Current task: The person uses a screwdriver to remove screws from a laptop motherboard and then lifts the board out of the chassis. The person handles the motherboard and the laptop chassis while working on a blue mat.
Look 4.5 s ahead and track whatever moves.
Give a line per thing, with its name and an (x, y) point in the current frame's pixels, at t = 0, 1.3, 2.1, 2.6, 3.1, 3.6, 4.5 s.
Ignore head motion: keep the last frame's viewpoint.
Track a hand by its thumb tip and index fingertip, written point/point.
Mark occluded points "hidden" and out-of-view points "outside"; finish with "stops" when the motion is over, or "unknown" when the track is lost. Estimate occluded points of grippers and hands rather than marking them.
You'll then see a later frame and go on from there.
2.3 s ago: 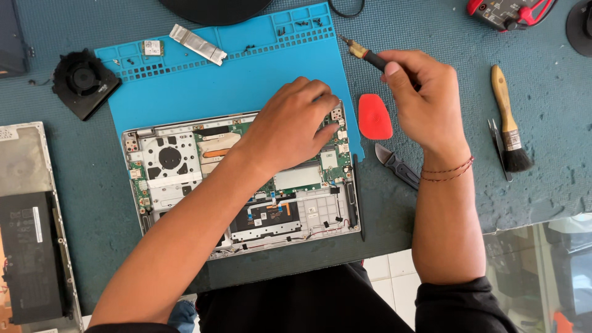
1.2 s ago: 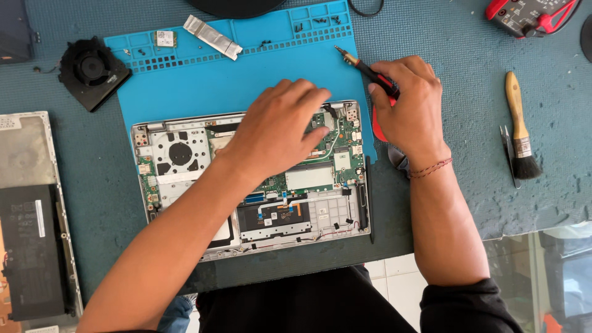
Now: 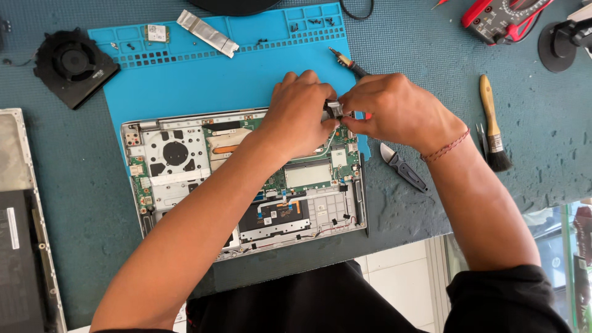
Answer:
left hand: (330, 124)/(331, 99) (336, 124)/(335, 100) (329, 125)/(323, 116) (331, 120)/(320, 116) (333, 121)/(318, 117) (334, 127)/(323, 111) (338, 127)/(333, 99)
right hand: (343, 117)/(347, 113) (353, 119)/(347, 98) (351, 118)/(341, 101) (342, 114)/(336, 108) (347, 128)/(338, 111) (354, 115)/(343, 97) (348, 113)/(357, 95)

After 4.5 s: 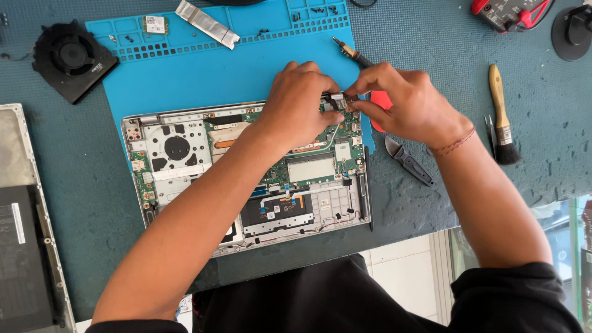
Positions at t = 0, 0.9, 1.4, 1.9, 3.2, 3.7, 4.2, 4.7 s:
left hand: (342, 120)/(337, 91) (342, 122)/(337, 88) (275, 128)/(272, 91) (178, 206)/(180, 205) (189, 205)/(179, 192) (223, 208)/(213, 189) (231, 214)/(213, 195) (230, 207)/(209, 204)
right hand: (352, 105)/(362, 86) (352, 104)/(368, 88) (415, 94)/(411, 98) (339, 177)/(351, 180) (282, 196)/(237, 126) (279, 198)/(231, 132) (309, 185)/(271, 119) (313, 190)/(273, 124)

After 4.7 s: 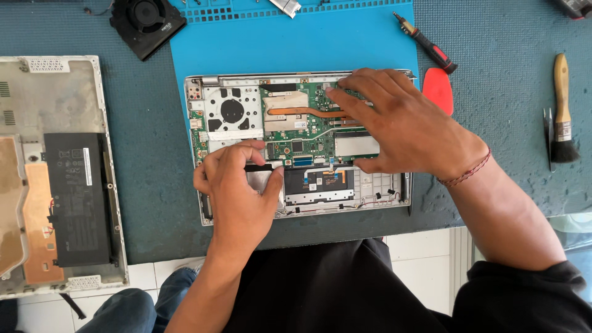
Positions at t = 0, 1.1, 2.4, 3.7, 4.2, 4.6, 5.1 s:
green laptop motherboard: (333, 121) (336, 118) (333, 117) (320, 126) (314, 130) (302, 145) (297, 136)
left hand: (278, 173)/(261, 166) (281, 169)/(264, 176) (264, 155)/(256, 162) (252, 156)/(221, 166) (246, 163)/(213, 174) (237, 183)/(201, 197) (235, 182)/(199, 201)
right hand: (359, 166)/(331, 92) (352, 161)/(325, 81) (351, 158)/(329, 81) (372, 171)/(405, 107) (363, 173)/(396, 116) (355, 180)/(385, 125) (355, 165)/(377, 106)

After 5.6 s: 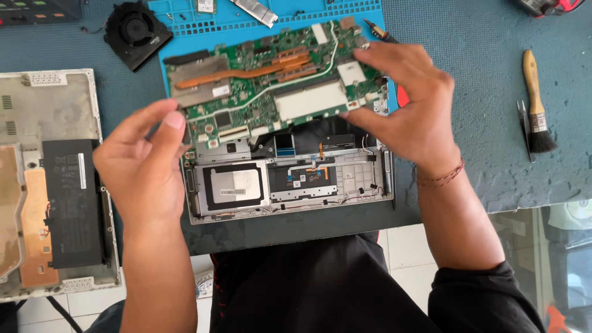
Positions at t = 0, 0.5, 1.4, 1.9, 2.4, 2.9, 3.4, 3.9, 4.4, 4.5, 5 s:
green laptop motherboard: (276, 83) (295, 82) (293, 121) (299, 119) (297, 119) (318, 82) (311, 89) (293, 107) (315, 163) (308, 168) (304, 178)
left hand: (177, 115)/(168, 105) (206, 106)/(207, 90) (204, 119)/(202, 112) (210, 118)/(210, 111) (207, 118)/(213, 109) (228, 94)/(217, 55) (236, 120)/(210, 77) (218, 144)/(222, 133) (225, 175)/(234, 182) (211, 182)/(230, 188) (217, 196)/(239, 205)
right hand: (339, 107)/(359, 55) (380, 81)/(397, 62) (377, 110)/(379, 103) (381, 107)/(381, 97) (404, 102)/(385, 100) (399, 98)/(407, 70) (393, 101)/(400, 75) (372, 107)/(386, 84) (387, 134)/(396, 128) (388, 139)/(396, 130) (387, 156)/(396, 132)

